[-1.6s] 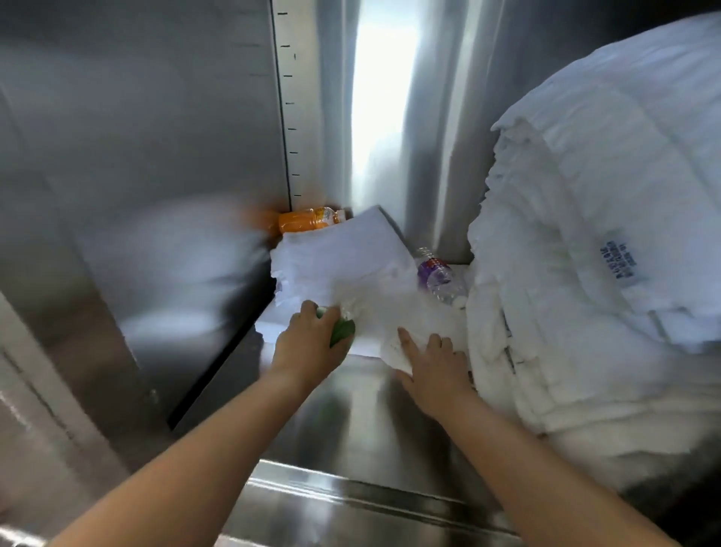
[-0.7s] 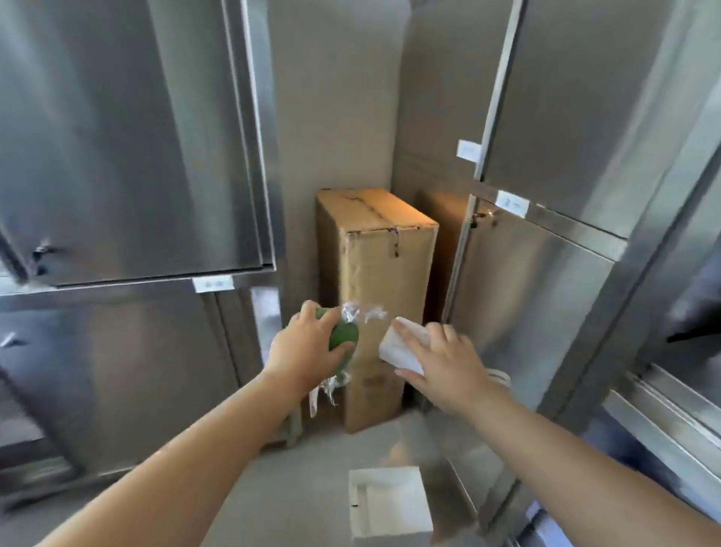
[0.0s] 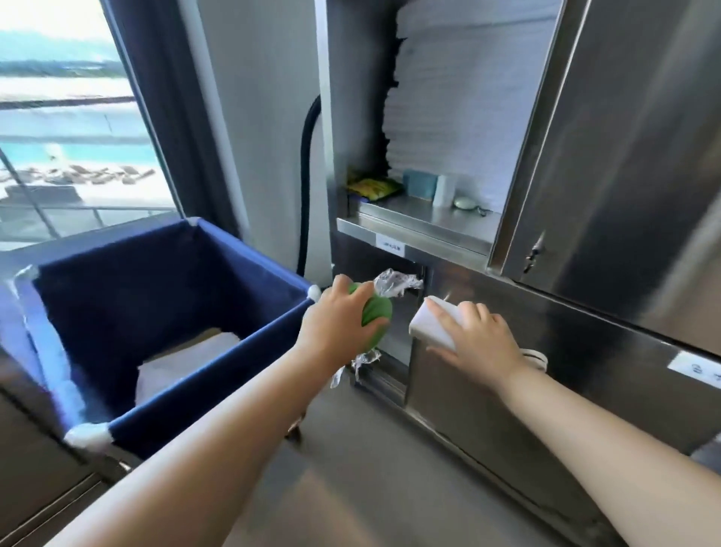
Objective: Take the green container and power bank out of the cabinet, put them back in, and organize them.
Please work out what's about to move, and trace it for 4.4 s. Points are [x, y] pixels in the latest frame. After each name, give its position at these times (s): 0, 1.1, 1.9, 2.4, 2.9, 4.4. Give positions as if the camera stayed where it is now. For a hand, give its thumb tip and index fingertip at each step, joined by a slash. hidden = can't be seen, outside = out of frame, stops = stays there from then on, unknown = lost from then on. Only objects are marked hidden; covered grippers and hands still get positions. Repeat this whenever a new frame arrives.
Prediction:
green round container in plastic wrap: [371, 312] [418, 197] [420, 198] [418, 203] [410, 196] [413, 198]
white power bank: [442, 326] [447, 213] [449, 213] [448, 213] [456, 213] [456, 213]
left hand: [384, 316]/[372, 293] [425, 197]/[416, 191] [428, 191]/[420, 195] [414, 183]/[408, 200] [405, 194]/[416, 188] [398, 203]/[412, 192]
right hand: [433, 359]/[436, 308] [439, 217]/[445, 202] [437, 215]/[444, 202] [437, 214]/[445, 203] [413, 199]/[416, 191] [434, 214]/[419, 198]

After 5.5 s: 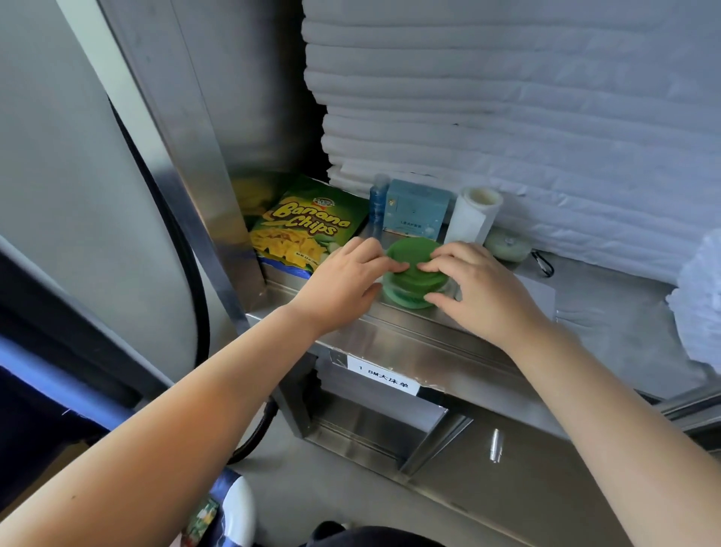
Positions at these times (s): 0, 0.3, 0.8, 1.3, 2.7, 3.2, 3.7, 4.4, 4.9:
green round container in plastic wrap: [413, 272] [416, 271] [392, 248] [386, 234] [377, 232] stops
white power bank: [527, 295] [527, 295] [527, 295] [527, 295] [500, 292] [506, 296] [492, 306] [495, 301] [492, 294]
left hand: [376, 282]/[400, 261] [385, 288]/[397, 266] [356, 252]/[376, 241] [349, 233]/[368, 228] [433, 293]/[452, 258] [477, 310]/[490, 278] [476, 332]/[473, 292] [474, 303]/[479, 275] [464, 305]/[475, 256]
right hand: [428, 297]/[424, 267] [423, 296]/[423, 266] [400, 270]/[401, 243] [391, 254]/[394, 230] [489, 309]/[499, 278] [510, 325]/[517, 286] [491, 339]/[504, 294] [497, 318]/[512, 292] [488, 327]/[509, 271]

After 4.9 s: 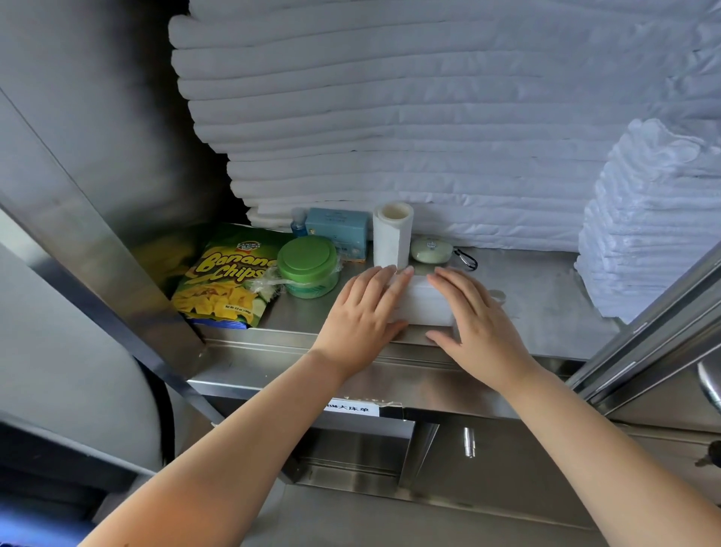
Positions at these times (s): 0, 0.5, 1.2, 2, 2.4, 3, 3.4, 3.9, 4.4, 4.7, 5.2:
white power bank: [422, 301] [413, 302] [382, 286] [376, 280] stops
left hand: [401, 317]/[398, 269] [412, 325]/[392, 268] [351, 312]/[374, 281] [366, 297]/[374, 268] [389, 246]/[375, 214] [392, 221]/[373, 213] [381, 219]/[368, 216] [370, 225]/[368, 210] [366, 222]/[367, 205] [363, 218]/[364, 204] [366, 214]/[365, 201]
right hand: [428, 333]/[432, 277] [413, 325]/[422, 272] [400, 308]/[393, 287] [419, 246]/[414, 224] [403, 231]/[400, 212] [403, 225]/[405, 217] [389, 225]/[398, 220] [396, 228]/[395, 221] [404, 226]/[402, 215] [402, 225]/[404, 220] [391, 222]/[398, 225]

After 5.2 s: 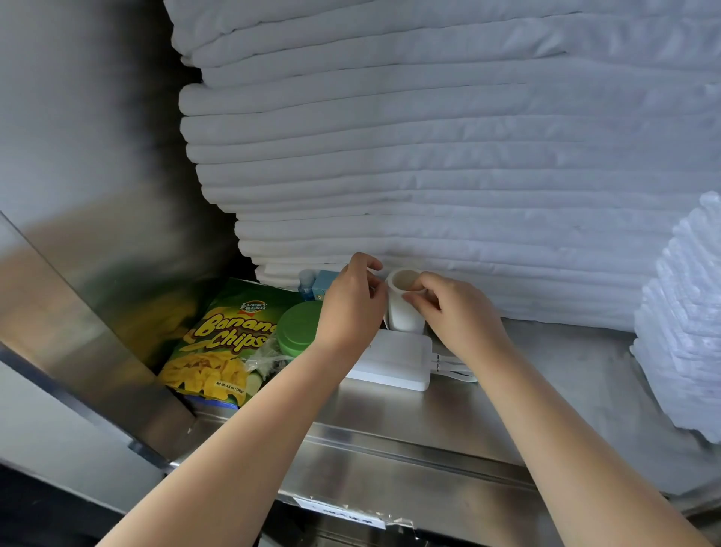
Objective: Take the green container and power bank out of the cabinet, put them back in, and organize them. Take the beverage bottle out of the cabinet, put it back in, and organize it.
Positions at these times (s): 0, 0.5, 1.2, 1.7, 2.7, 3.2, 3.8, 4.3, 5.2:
white power bank: [391, 360] [391, 360] [391, 360] [391, 360] [385, 354] [383, 355] [390, 377] hidden hidden
left hand: [378, 282]/[378, 267] [380, 280]/[378, 263] [361, 282]/[370, 267] [388, 328]/[394, 314] [386, 375]/[395, 344] [390, 383]/[394, 346] [467, 506]/[458, 455] unknown
right hand: [406, 292]/[415, 294] [413, 301]/[412, 287] [393, 306]/[395, 285] [456, 315]/[457, 302] [416, 381]/[418, 351] [421, 391]/[432, 349] [509, 531]/[507, 467] unknown

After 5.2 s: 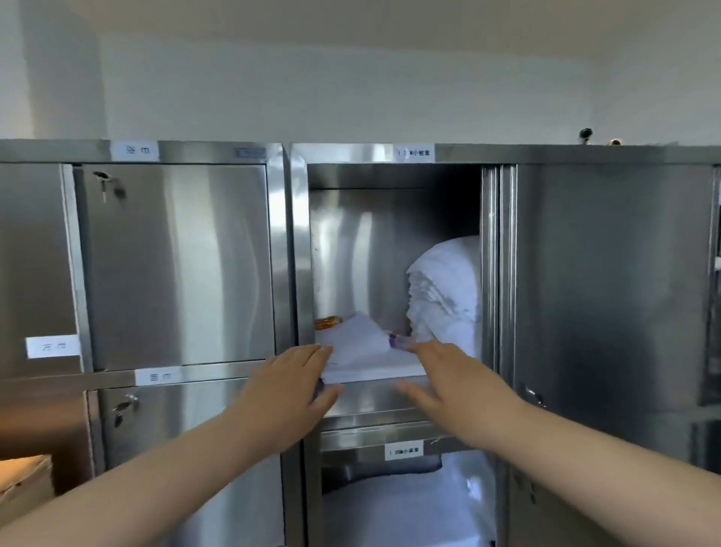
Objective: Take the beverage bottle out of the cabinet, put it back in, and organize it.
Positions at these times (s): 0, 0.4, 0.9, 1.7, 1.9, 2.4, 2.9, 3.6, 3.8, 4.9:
orange beverage bottle: [327, 323] [327, 323] [327, 323] [327, 323] [327, 323] [327, 323] [327, 323] [326, 321] [325, 322] [360, 316]
left hand: [345, 378]/[337, 334] [415, 354]/[402, 326] [386, 349]/[376, 329] [366, 332]/[361, 321] [363, 337]/[360, 325] [364, 339]/[360, 329] [363, 333]/[360, 327] [336, 322]/[326, 309] [337, 324]/[325, 310] [370, 317]/[360, 306]
right hand: [395, 379]/[399, 334] [459, 346]/[458, 320] [419, 340]/[418, 324] [386, 340]/[391, 331] [385, 337]/[391, 328] [394, 345]/[389, 334] stops

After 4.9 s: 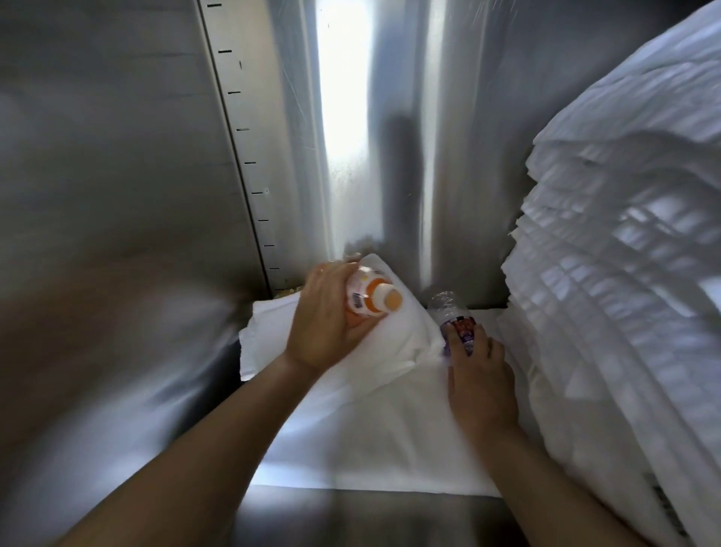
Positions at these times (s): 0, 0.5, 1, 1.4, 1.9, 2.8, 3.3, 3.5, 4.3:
orange beverage bottle: [360, 295] [389, 298] [394, 312] [390, 419] outside hidden hidden hidden hidden
clear water bottle with purple label: [456, 329] [458, 330] [470, 360] [466, 415] [437, 518] hidden hidden hidden hidden
left hand: [387, 306]/[360, 263] [421, 307]/[388, 275] [424, 319]/[386, 285] [427, 431]/[393, 394] outside/[334, 545] unknown
right hand: [456, 363]/[451, 323] [452, 363]/[468, 318] [462, 395]/[485, 345] [455, 495]/[473, 422] outside unknown

